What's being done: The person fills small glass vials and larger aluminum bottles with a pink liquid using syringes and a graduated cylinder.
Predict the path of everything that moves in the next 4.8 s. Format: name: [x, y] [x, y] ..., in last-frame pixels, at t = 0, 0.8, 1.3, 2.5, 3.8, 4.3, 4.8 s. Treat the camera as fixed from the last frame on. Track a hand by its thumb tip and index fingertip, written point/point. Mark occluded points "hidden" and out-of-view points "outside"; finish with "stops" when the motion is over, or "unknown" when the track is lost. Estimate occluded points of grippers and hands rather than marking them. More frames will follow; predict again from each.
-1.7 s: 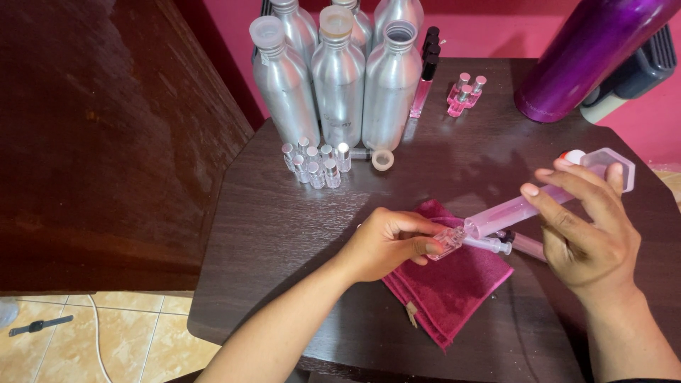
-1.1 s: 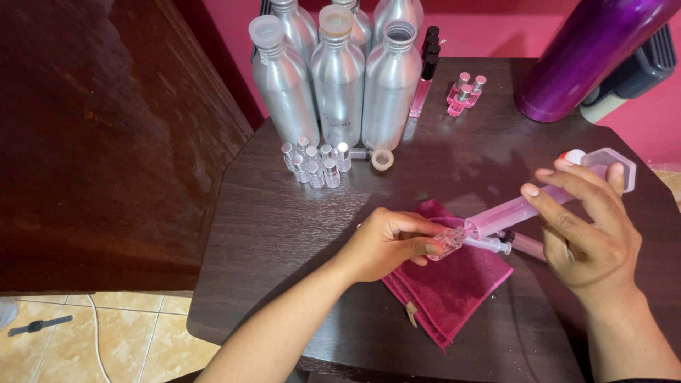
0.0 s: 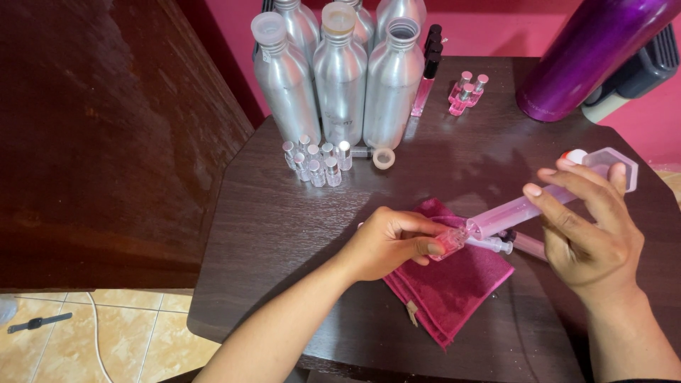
clear plastic graduated cylinder: [547, 198] [548, 198] [548, 198] [525, 204] hidden hidden outside
small glass vial: [449, 243] [449, 243] [449, 243] [448, 242] [436, 280] [437, 281] [438, 273]
left hand: [442, 249]/[452, 237] [442, 248]/[452, 239] [443, 248]/[453, 239] [445, 255]/[454, 233] [431, 286]/[440, 282] [433, 288]/[441, 281] [433, 281]/[440, 277]
right hand: [554, 195]/[528, 195] [557, 195]/[528, 196] [564, 194]/[528, 195] [525, 207]/[522, 192] unknown

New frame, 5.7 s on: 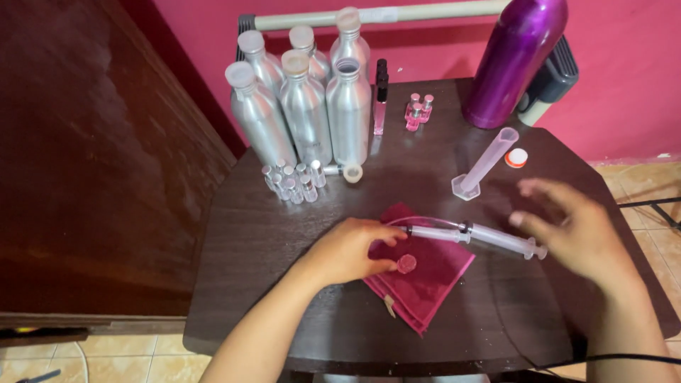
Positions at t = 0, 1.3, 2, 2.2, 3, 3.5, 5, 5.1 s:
small glass vial: [405, 264] [320, 266] [324, 294] [325, 296] [382, 267] [385, 250] [376, 250] [376, 250]
large syringe with tube: [502, 240] [410, 236] [442, 255] [424, 245] [495, 203] [484, 217] [475, 221] [475, 221]
slim syringe with needle: [436, 234] [436, 234] [436, 234] [436, 234] [436, 234] [436, 234] [490, 190] [492, 191]
folded pink cloth: [418, 272] [392, 255] [418, 261] [402, 251] [395, 252] stops
left hand: [398, 269]/[408, 238] [325, 296]/[332, 277] [317, 315]/[326, 304] [317, 318]/[330, 306] [378, 282]/[390, 269] [388, 264]/[393, 245] [351, 230]/[354, 220] [338, 219]/[337, 229]
right hand: [513, 220]/[517, 187] [413, 259]/[391, 249] [434, 272]/[419, 266] [414, 265]/[404, 253] [501, 221]/[495, 190] [490, 231]/[475, 201] [496, 211]/[491, 195] [502, 208]/[502, 195]

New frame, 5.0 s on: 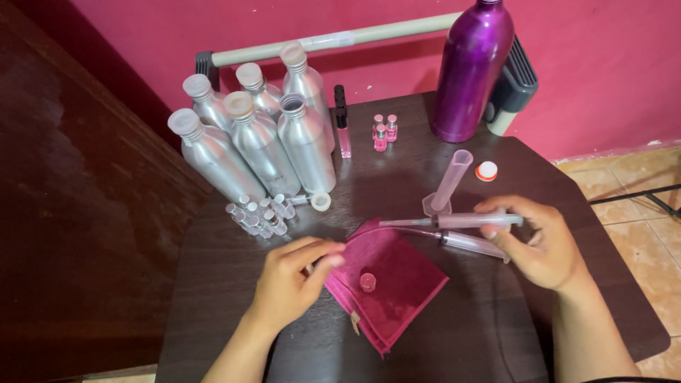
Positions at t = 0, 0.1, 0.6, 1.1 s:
slim syringe with needle: [470, 220] [471, 221] [411, 270] [415, 262]
left hand: [341, 261]/[345, 250] [328, 252]/[328, 261] [379, 284]/[376, 255] [369, 263]/[370, 267]
right hand: [487, 228]/[481, 212] [493, 224]/[492, 211] [492, 247]/[483, 230] [487, 251]/[484, 229]

